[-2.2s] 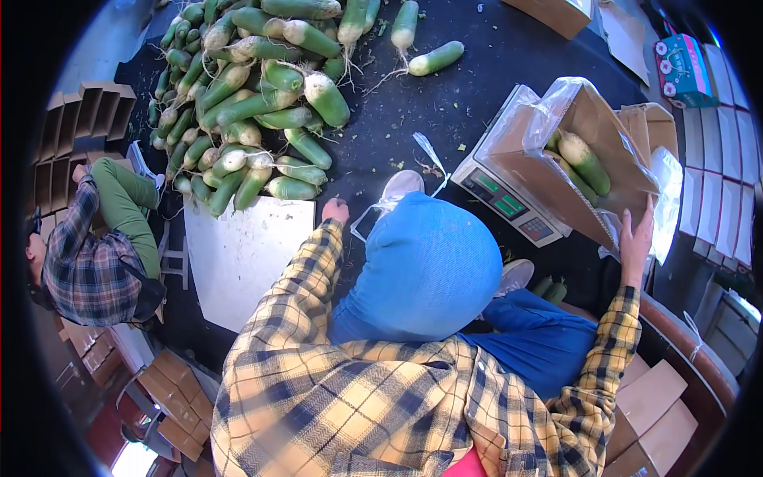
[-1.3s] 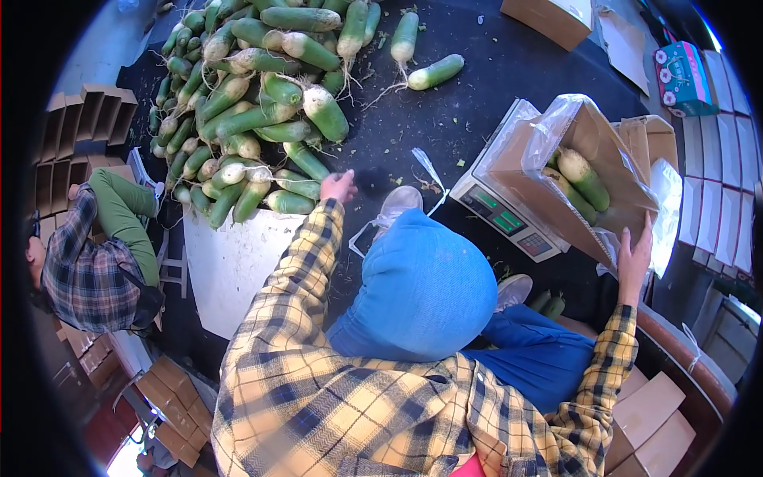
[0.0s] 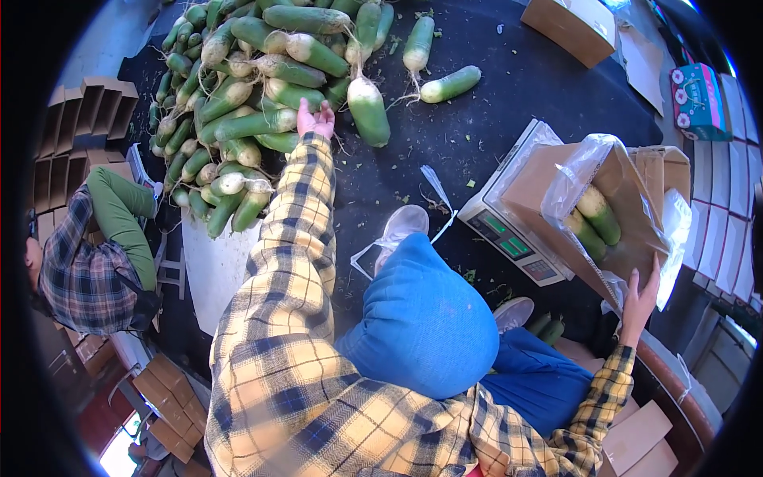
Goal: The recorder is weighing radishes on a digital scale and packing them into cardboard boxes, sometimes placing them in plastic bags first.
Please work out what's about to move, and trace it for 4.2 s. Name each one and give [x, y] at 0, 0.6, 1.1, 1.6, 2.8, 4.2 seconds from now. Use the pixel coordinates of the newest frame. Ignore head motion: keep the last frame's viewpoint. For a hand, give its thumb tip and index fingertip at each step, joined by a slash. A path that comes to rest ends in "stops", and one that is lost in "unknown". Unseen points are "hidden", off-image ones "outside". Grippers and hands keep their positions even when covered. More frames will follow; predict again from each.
open cardboard box: [584, 217] [591, 220] [622, 254] [632, 267] [617, 236] [594, 221]
clear plastic bag: [572, 181] [572, 181] [572, 181] [572, 181] [617, 231] [597, 225]
green and white radish: [296, 95] [318, 125] hidden [681, 294] [587, 213] [561, 188]
left hand: [300, 97]/[309, 102] [306, 131]/[330, 136] [483, 333]/[488, 192] [626, 230]/[605, 185] [559, 202]/[551, 189] [399, 193]/[386, 182]
right hand: [639, 271]/[658, 253] [642, 275]/[659, 259] [676, 301]/[688, 267] [714, 299]/[704, 263] [560, 176]/[566, 171] [638, 277]/[654, 266]

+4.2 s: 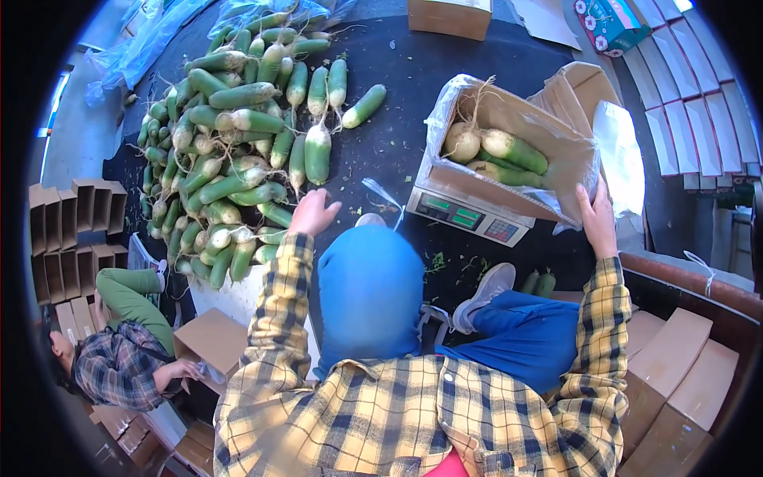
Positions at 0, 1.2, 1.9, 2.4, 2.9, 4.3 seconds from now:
open cardboard box: [507, 155] [515, 153] [524, 164] stops
clear plastic bag: [507, 149] [507, 149] [507, 149] [507, 149] [507, 149] [534, 152]
green and white radish: [364, 106] [347, 124] [545, 176] [537, 175] stops
left hand: [337, 204]/[326, 199] [339, 140]/[333, 132] [515, 164]/[526, 138] [485, 130]/[469, 107] [425, 83]/[420, 79] [522, 81]/[531, 99]
right hand: [581, 185]/[598, 169] [580, 190]/[593, 173] [567, 182]/[579, 168] [602, 178]/[606, 179] [589, 171]/[590, 165] [550, 120]/[540, 98]

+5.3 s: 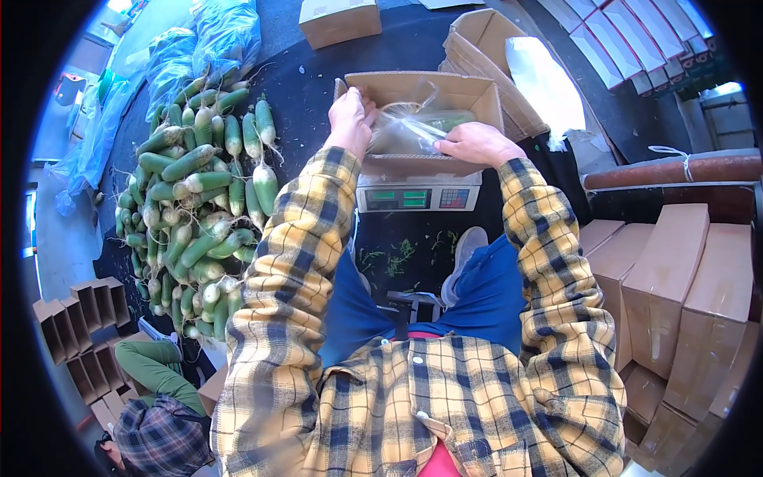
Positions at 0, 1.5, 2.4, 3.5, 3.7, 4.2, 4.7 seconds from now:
open cardboard box: [417, 123] [417, 123] [416, 129] [391, 135] [325, 158] [247, 322] [279, 350]
clear plastic bag: [411, 129] [411, 125] [390, 134] stops
left hand: [353, 85]/[363, 88] [368, 76]/[365, 85] [346, 110]/[314, 123] [320, 137]/[312, 144] [246, 178]/[247, 185] [210, 352]/[207, 354] [224, 359]/[214, 358]
right hand: [438, 143]/[453, 148] [448, 118]/[456, 129] [480, 123]/[496, 127] [468, 111]/[479, 119] [417, 118]/[434, 122] [287, 297]/[296, 293] [314, 320]/[312, 317]

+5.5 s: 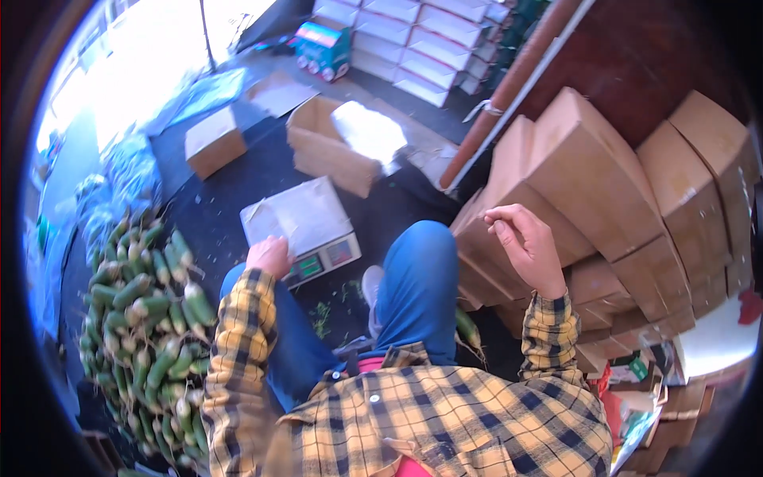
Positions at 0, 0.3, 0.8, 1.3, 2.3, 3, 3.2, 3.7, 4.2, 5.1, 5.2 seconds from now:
open cardboard box: [682, 197] [682, 197] [682, 197] [683, 204] [671, 196] [634, 69] [363, 7] [172, 117] [133, 162] [275, 148] [273, 166]
taped cardboard box: [718, 143] [718, 143] [718, 143] [718, 143] [732, 172] hidden hidden hidden [150, 204] [149, 196] [149, 196]
left hand: [292, 258]/[280, 252] [302, 255]/[288, 248] [309, 254]/[297, 245] [360, 216]/[357, 193] [713, 108]/[679, 107] unknown
right hand: [501, 223]/[493, 216] [659, 225]/[665, 210] [689, 277]/[699, 274] [727, 268]/[722, 259] [717, 196]/[708, 182] [545, 12]/[519, 5] outside [197, 64]/[199, 66] [173, 109]/[171, 113] [345, 158]/[348, 139] [342, 167]/[344, 153]

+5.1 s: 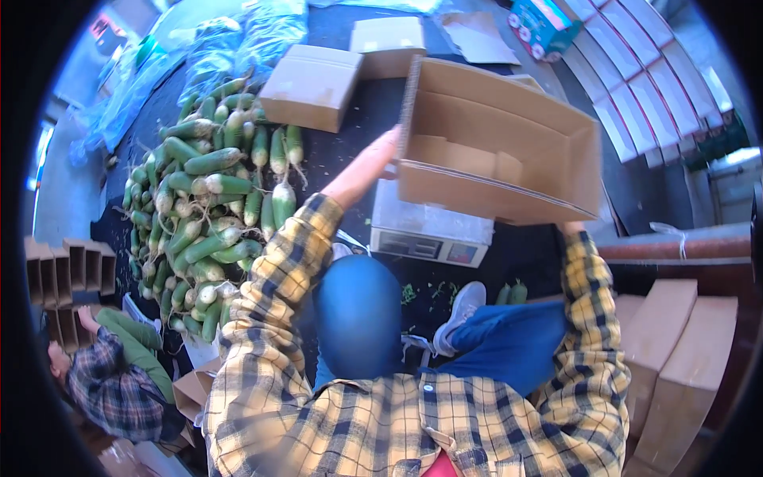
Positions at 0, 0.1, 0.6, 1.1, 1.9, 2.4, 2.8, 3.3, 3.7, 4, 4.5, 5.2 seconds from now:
open cardboard box: [495, 143] [481, 156] [455, 186] [450, 178] [454, 185] [455, 190] [464, 187] stops
taped cardboard box: [310, 87] [310, 87] [310, 87] [310, 87] [336, 87] [361, 84] stops
left hand: [399, 138]/[409, 137] [395, 150]/[405, 147] [387, 173]/[397, 173] [282, 119]/[262, 114] [304, 103]/[298, 113] [333, 117]/[327, 126] [346, 182]/[353, 181] [468, 278]/[477, 246] [466, 248]/[475, 215] [482, 253]/[488, 219] [479, 253]/[483, 222] [482, 247]/[485, 215]
right hand: [538, 191]/[549, 176] [532, 198]/[538, 185] [519, 191]/[507, 191] [531, 182]/[528, 164] [531, 172]/[532, 158] [536, 177]/[540, 161] [525, 200]/[547, 174] [580, 382]/[581, 364] [652, 220]/[634, 229] [589, 189]/[604, 194] [603, 169]/[606, 176] [598, 155]/[598, 151]

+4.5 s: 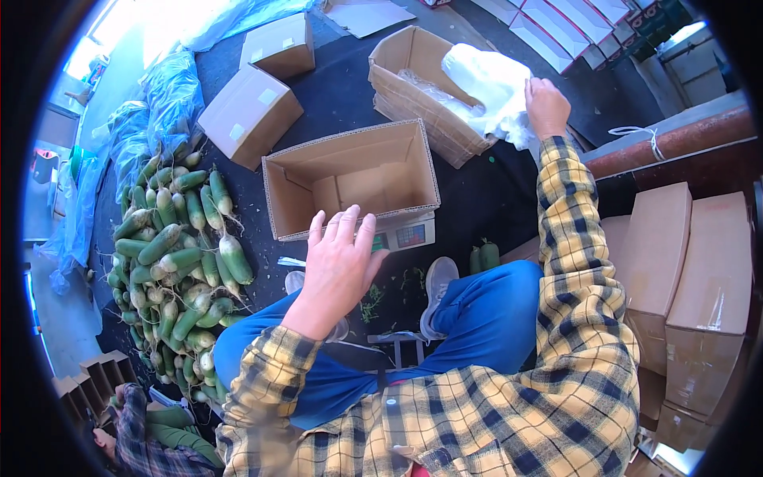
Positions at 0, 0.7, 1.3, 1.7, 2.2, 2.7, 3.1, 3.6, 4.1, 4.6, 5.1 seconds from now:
worn cardboard box: [427, 93] [427, 93] [462, 114] [499, 163] [490, 152] stops
bundle of white plastic bags: [495, 93] [484, 91] [513, 123] [513, 123] [555, 200] [555, 181] [550, 202] stops
clear plastic bag: hidden hidden hidden hidden hidden [498, 275] [442, 359] [406, 345] [390, 317] [416, 284] [388, 284]
left hand: [383, 251]/[372, 216] [377, 246]/[364, 211] [384, 240]/[373, 205] [405, 258]/[400, 226] [528, 252]/[545, 233] [493, 269]/[491, 258] [408, 334]/[413, 322] [351, 331]/[345, 313] [423, 353]/[412, 339] [249, 320]/[234, 322] [317, 248]/[312, 226]
right hand: [526, 85]/[534, 92] [506, 72]/[506, 68] [499, 170]/[506, 163] [532, 231]/[542, 225] [543, 255]/[542, 239] [542, 212]/[542, 206] [513, 315]/[509, 287] [479, 337]/[457, 332] [421, 352]/[432, 333] [590, 203]/[589, 209] [457, 302]/[456, 287]

